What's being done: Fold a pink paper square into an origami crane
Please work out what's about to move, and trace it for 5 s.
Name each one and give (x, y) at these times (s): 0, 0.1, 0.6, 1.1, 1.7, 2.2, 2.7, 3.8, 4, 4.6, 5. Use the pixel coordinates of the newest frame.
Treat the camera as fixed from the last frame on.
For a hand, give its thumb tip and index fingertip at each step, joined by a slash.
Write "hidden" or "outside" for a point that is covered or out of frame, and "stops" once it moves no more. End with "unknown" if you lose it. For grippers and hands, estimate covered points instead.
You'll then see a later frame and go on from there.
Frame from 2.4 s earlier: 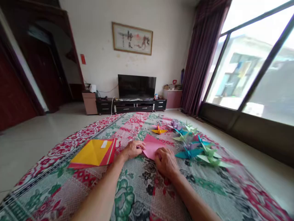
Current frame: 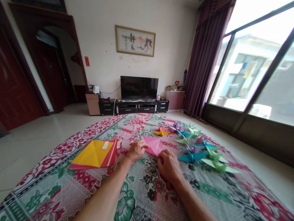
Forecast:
left hand: (144, 147)/(150, 148) (144, 147)/(150, 148) (145, 146)/(150, 147) (146, 145)/(149, 146) (146, 145)/(149, 145) (141, 142)/(145, 143) (145, 144)/(145, 145) (146, 149)/(146, 142) (146, 149)/(146, 141) unknown
right hand: (160, 158)/(158, 158) (159, 157)/(158, 159) (157, 153)/(159, 158) (159, 152)/(160, 157) (163, 156)/(162, 159) (155, 157)/(154, 159) (154, 158)/(152, 159) (158, 163)/(149, 159) (160, 163)/(149, 160) stops

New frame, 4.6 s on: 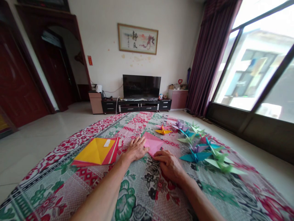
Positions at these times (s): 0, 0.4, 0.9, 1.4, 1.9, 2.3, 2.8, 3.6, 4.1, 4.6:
right hand: (162, 163)/(151, 160) (162, 163)/(151, 160) (162, 163)/(151, 161) (162, 163)/(151, 160) (162, 163)/(151, 161) (162, 163)/(152, 161) (159, 163)/(148, 154) (158, 164)/(149, 160) stops

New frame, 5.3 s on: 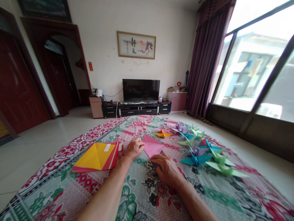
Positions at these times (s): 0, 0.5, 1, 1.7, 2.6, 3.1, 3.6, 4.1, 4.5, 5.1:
pink paper square: (151, 147) (151, 147) (151, 146) (151, 146) (152, 146) (152, 146) (155, 148) (156, 148) (154, 150) (155, 151)
left hand: (144, 145)/(145, 146) (144, 146)/(146, 148) (145, 147)/(146, 146) (148, 149)/(147, 144) (144, 141)/(138, 137) (144, 143)/(144, 144) (150, 154)/(152, 149) (147, 153)/(153, 152) (148, 153)/(152, 150) (146, 152)/(154, 152)
right hand: (159, 168)/(150, 164) (159, 168)/(149, 164) (153, 157)/(149, 154) (152, 160)/(147, 160) (154, 161)/(147, 161) (155, 158)/(148, 157) (166, 152)/(162, 144) (168, 153)/(163, 152) (162, 156)/(160, 158) (168, 162)/(157, 153)

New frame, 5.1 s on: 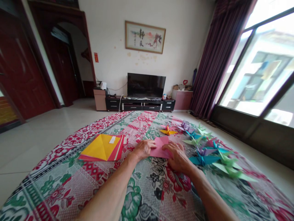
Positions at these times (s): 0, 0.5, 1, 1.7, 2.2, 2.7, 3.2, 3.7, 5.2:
left hand: (151, 147)/(159, 148) (152, 146)/(158, 147) (150, 148)/(156, 151) (158, 149)/(155, 152) (158, 148)/(159, 148) (157, 149)/(161, 147) (161, 149)/(163, 149) stops
right hand: (173, 159)/(162, 149) (173, 154)/(166, 151) (169, 150)/(167, 153) (165, 146)/(165, 148) (165, 147)/(166, 148) (166, 146)/(166, 149) (166, 147)/(166, 148) (167, 146)/(166, 147) (166, 149)/(161, 144)

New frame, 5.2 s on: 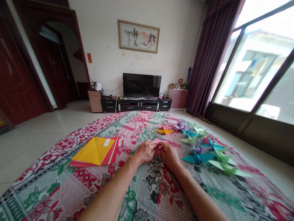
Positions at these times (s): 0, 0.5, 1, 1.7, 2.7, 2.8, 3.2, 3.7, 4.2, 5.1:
pink paper square: (159, 145) (154, 147) (153, 147) (153, 146) (152, 146) (152, 146) (154, 145) (156, 147) (158, 146) (155, 148)
left hand: (158, 150)/(161, 148) (146, 149)/(151, 152) (142, 153)/(148, 150) (141, 155)/(147, 151) (139, 151)/(146, 152) (144, 150)/(147, 152) (148, 154)/(147, 152) (147, 155)/(147, 152) (147, 152)/(151, 147) (146, 151)/(153, 139)
right hand: (163, 149)/(157, 144) (160, 148)/(157, 150) (155, 149)/(157, 150) (149, 150)/(157, 148) (143, 151)/(155, 146) (143, 152)/(155, 146) (152, 151)/(157, 150) (163, 149)/(161, 148) (171, 145)/(169, 141) (160, 145)/(157, 141)

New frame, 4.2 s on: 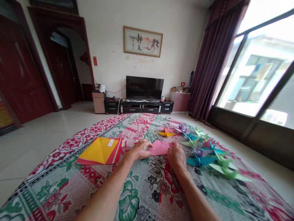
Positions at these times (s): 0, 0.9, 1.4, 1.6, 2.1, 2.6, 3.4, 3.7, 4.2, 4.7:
pink paper square: (159, 148) (156, 150) (156, 150) (156, 148) (160, 142) (157, 142) (152, 138) (155, 138) (160, 143) (160, 144)
left hand: (149, 153)/(153, 148) (148, 152)/(155, 141) (148, 153)/(149, 154) (147, 149)/(150, 151) (145, 151)/(151, 152) (146, 145)/(149, 139) (146, 143)/(147, 136) (150, 146)/(152, 138) (144, 145)/(154, 136) (149, 149)/(155, 153)
right hand: (172, 148)/(171, 143) (162, 147)/(158, 143) (164, 152)/(159, 149) (166, 150)/(161, 146) (168, 146)/(167, 137) (163, 151)/(164, 135) (163, 143)/(170, 138) (157, 148)/(158, 141) (166, 152)/(164, 139) (166, 151)/(164, 139)

